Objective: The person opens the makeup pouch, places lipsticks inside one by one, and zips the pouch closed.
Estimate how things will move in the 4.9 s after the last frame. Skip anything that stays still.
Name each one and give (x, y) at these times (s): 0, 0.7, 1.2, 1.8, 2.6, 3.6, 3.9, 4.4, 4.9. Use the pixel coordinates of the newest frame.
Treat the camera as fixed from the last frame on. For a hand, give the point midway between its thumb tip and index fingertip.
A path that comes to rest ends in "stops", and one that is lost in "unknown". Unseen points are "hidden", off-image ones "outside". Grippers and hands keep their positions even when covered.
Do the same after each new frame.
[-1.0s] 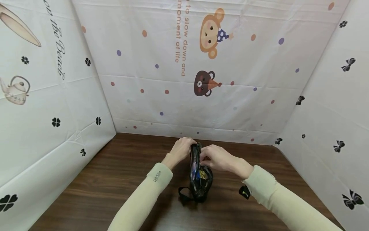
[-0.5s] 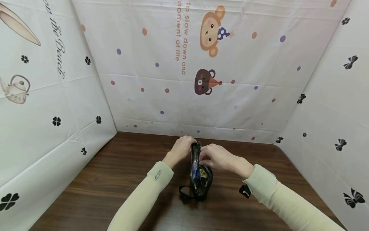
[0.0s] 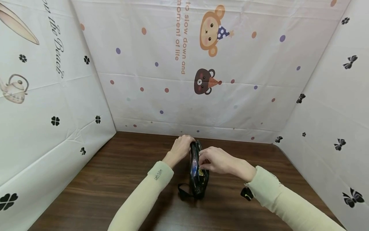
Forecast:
clear makeup pouch with black trim: (198, 171) (196, 169) (194, 163) (189, 167) stops
left hand: (194, 144) (190, 143) (178, 147) (187, 155) (206, 161) (203, 163) (204, 162) stops
right hand: (201, 171) (207, 172) (216, 162) (215, 158) (217, 157) stops

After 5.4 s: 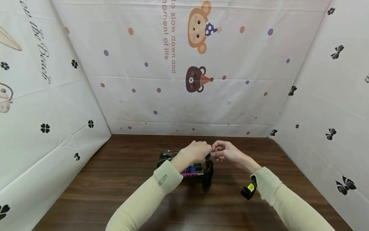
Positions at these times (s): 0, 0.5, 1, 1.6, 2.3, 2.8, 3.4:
left hand: (207, 158) (205, 157) (205, 159) (205, 157) (204, 158) (193, 161) (192, 157)
right hand: (214, 154) (214, 154) (215, 155) (215, 161) (214, 163) (219, 161) (221, 156)

